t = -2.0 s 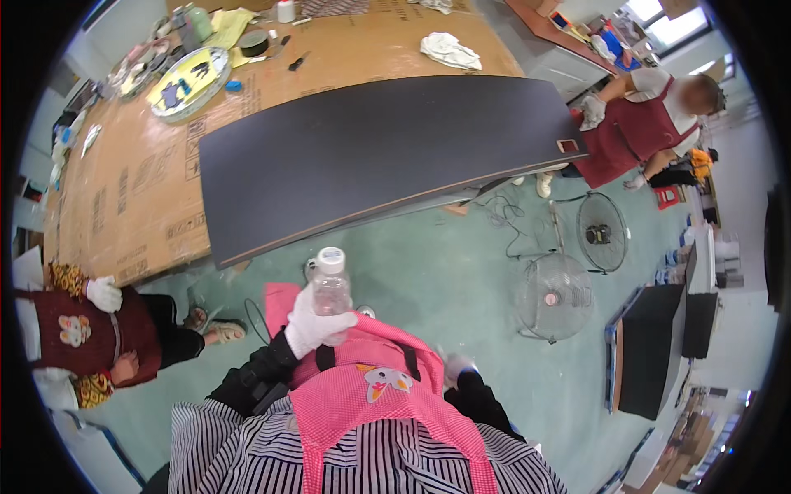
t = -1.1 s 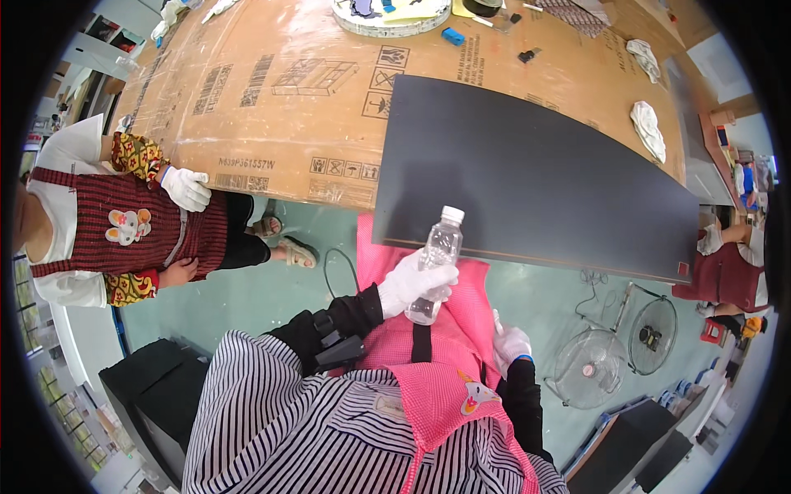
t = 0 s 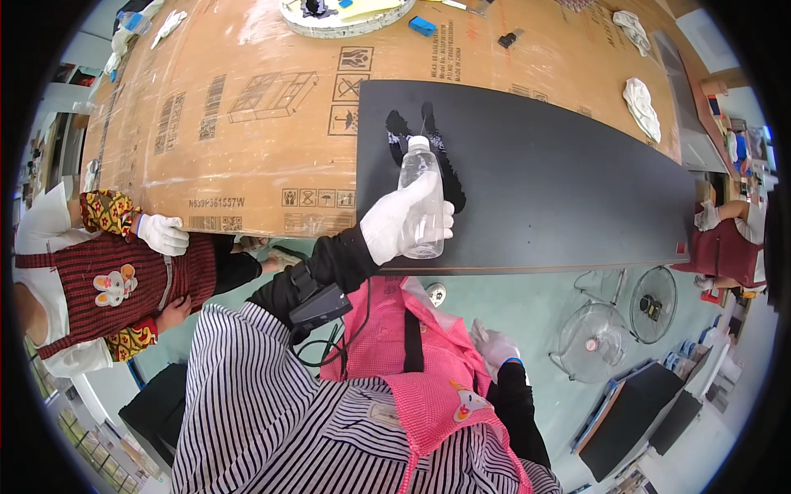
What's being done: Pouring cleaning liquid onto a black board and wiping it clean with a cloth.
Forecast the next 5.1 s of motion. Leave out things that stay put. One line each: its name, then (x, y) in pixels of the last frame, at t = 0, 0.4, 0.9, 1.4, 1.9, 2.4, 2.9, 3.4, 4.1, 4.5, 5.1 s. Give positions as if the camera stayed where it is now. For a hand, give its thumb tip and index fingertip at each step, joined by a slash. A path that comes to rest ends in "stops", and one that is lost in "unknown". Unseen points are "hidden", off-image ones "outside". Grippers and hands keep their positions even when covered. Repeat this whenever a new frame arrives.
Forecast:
clear plastic bottle with white cap: (420, 198) (451, 238) (483, 241) (524, 230) (363, 262) (416, 171) (309, 148) (222, 153) (236, 134) (243, 135) (273, 111)
white cloth: (484, 342) (481, 347) (476, 351) (473, 353) (470, 346) (478, 344) (542, 191) (407, 119) (496, 107) (423, 188) (406, 84)
left hand: (429, 176)/(441, 197) (463, 224)/(470, 244) (498, 240)/(500, 261) (538, 233)/(534, 248) (366, 248)/(382, 262) (423, 152)/(438, 171) (332, 169)/(318, 150) (263, 147)/(247, 135) (276, 143)/(258, 137) (281, 146)/(255, 136) (305, 126)/(282, 111)
right hand: (475, 336)/(480, 338) (474, 334)/(478, 345) (469, 336)/(469, 345) (469, 338)/(469, 350) (462, 339)/(465, 343) (466, 333)/(474, 339) (553, 145)/(567, 162) (379, 100)/(376, 86) (491, 84)/(484, 71) (405, 189)/(392, 170) (381, 73)/(369, 51)

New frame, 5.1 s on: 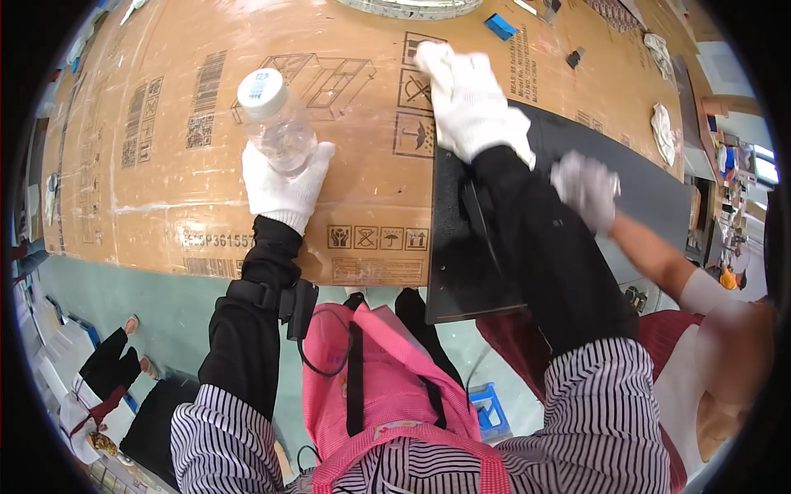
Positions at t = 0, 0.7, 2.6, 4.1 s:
clear plastic bottle with white cap: (278, 125) (255, 147) (231, 148) (239, 145)
white cloth: (470, 105) (424, 268) (505, 194) (474, 155)
left hand: (325, 146)/(290, 125) (296, 165)/(260, 150) (284, 167)/(260, 156) (286, 159)/(253, 144)
right hand: (436, 85)/(424, 55) (387, 251)/(378, 233) (494, 164)/(501, 171) (446, 155)/(443, 148)

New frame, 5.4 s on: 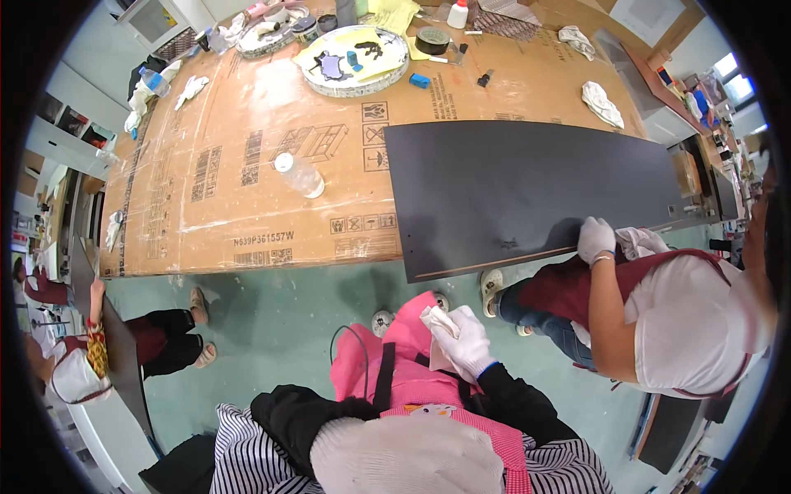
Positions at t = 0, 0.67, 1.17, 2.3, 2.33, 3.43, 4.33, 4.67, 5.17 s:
white cloth: (444, 340) (460, 339) (522, 259) (474, 243) (472, 234) (463, 248) (482, 112) (419, 230) (445, 254)
right hand: (435, 327)/(443, 319) (451, 325)/(460, 321) (577, 231)/(558, 213) (466, 244)/(473, 232) (466, 237)/(474, 231) (467, 244)/(470, 239) (475, 107)/(486, 101) (399, 230)/(406, 218) (451, 220)/(458, 218)

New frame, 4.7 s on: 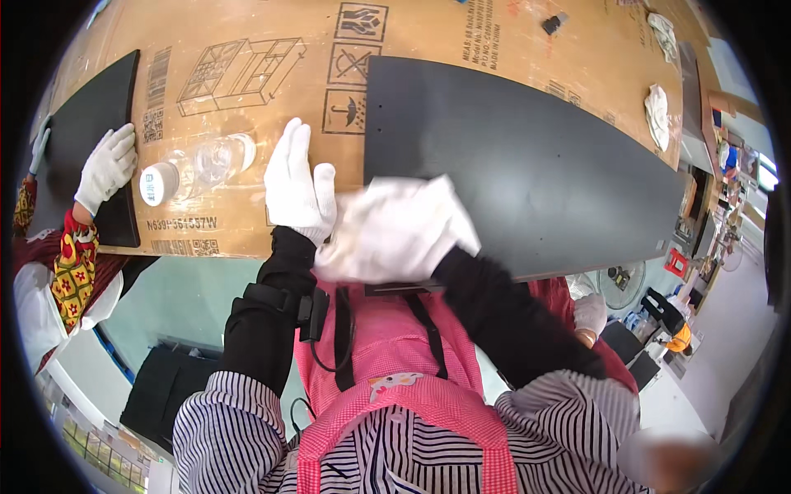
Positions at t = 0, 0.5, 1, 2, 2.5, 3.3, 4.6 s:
clear plastic bottle with white cap: (198, 169) (198, 169) (198, 169) (198, 169) (198, 169) (198, 169) (202, 128)
white cloth: (393, 230) (417, 255) (403, 245) (397, 149) (366, 76) (469, 240) (582, 236)
left hand: (327, 163)/(307, 124) (328, 169)/(308, 129) (333, 165)/(315, 123) (340, 167)/(311, 123) (343, 167)/(303, 118) (332, 154)/(318, 121) (231, 101)/(188, 106)
right hand: (366, 228)/(379, 201) (438, 211)/(447, 208) (397, 234)/(399, 228) (375, 148)/(393, 123) (350, 81)/(352, 61) (461, 243)/(469, 223) (584, 231)/(589, 231)

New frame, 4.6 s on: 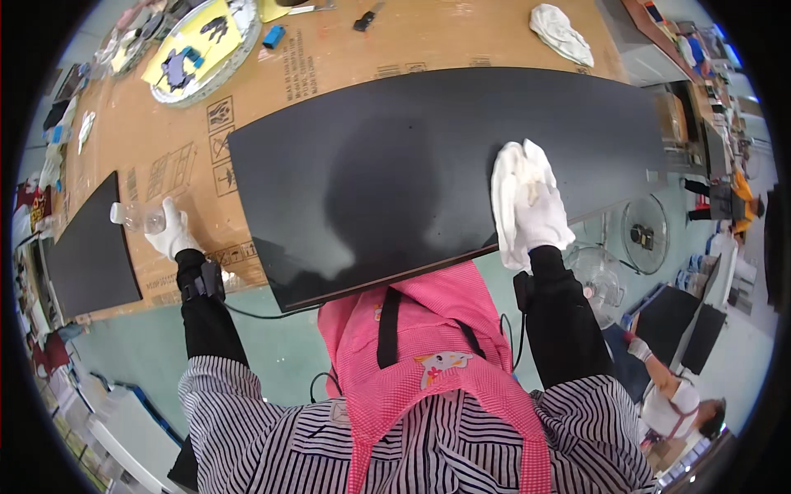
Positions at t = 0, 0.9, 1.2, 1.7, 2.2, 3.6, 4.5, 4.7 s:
clear plastic bottle with white cap: (143, 217) (499, 132) (374, 126) (572, 104) (454, 170) (556, 193) (645, 175) (635, 154)
white cloth: (522, 198) (526, 233) (529, 236) (526, 232) (531, 238) (564, 300) (613, 263) (615, 263)
left hand: (170, 198)/(150, 207) (446, 158)/(428, 138) (326, 165)/(301, 153) (514, 116)/(503, 101) (376, 199)/(356, 179) (493, 214)/(483, 190) (592, 182)/(586, 172) (576, 163)/(567, 158)
right hand: (517, 191)/(531, 189) (534, 224)/(537, 225) (532, 229)/(534, 230) (534, 231)/(533, 231) (535, 232)/(534, 233) (571, 292)/(566, 288) (620, 252)/(617, 258) (620, 252)/(616, 256)

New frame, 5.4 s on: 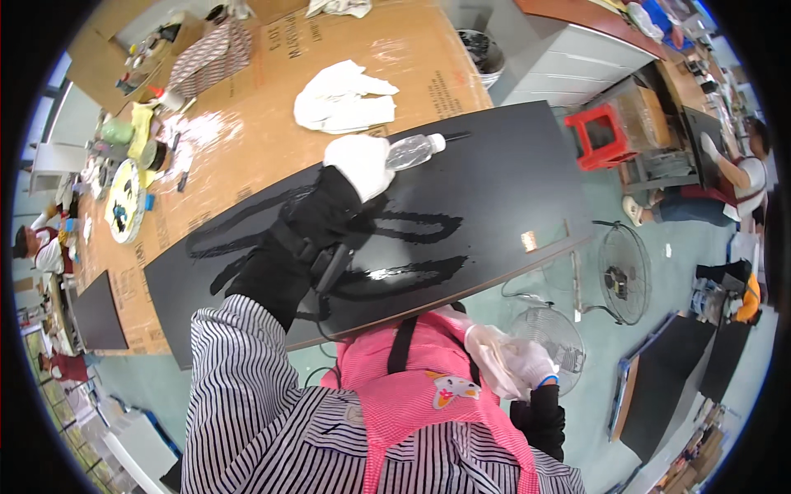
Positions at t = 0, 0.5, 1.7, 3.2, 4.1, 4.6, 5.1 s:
clear plastic bottle with white cap: (405, 153) (483, 137) (413, 176) (483, 231) (523, 178) (407, 183) (445, 268)
white cloth: (497, 358) (521, 347) (541, 330) (544, 344) (543, 345) (548, 344) (546, 333)
left hand: (388, 172)/(378, 158) (468, 149)/(455, 141) (408, 203)/(389, 190) (472, 252)/(462, 234) (515, 200)/(503, 182) (406, 214)/(383, 200) (433, 291)/(417, 281)
right hand: (503, 348)/(510, 348) (525, 339)/(529, 341) (545, 323)/(545, 323) (549, 334)/(550, 338) (546, 336)/(547, 340) (547, 336)/(548, 338) (548, 323)/(550, 322)

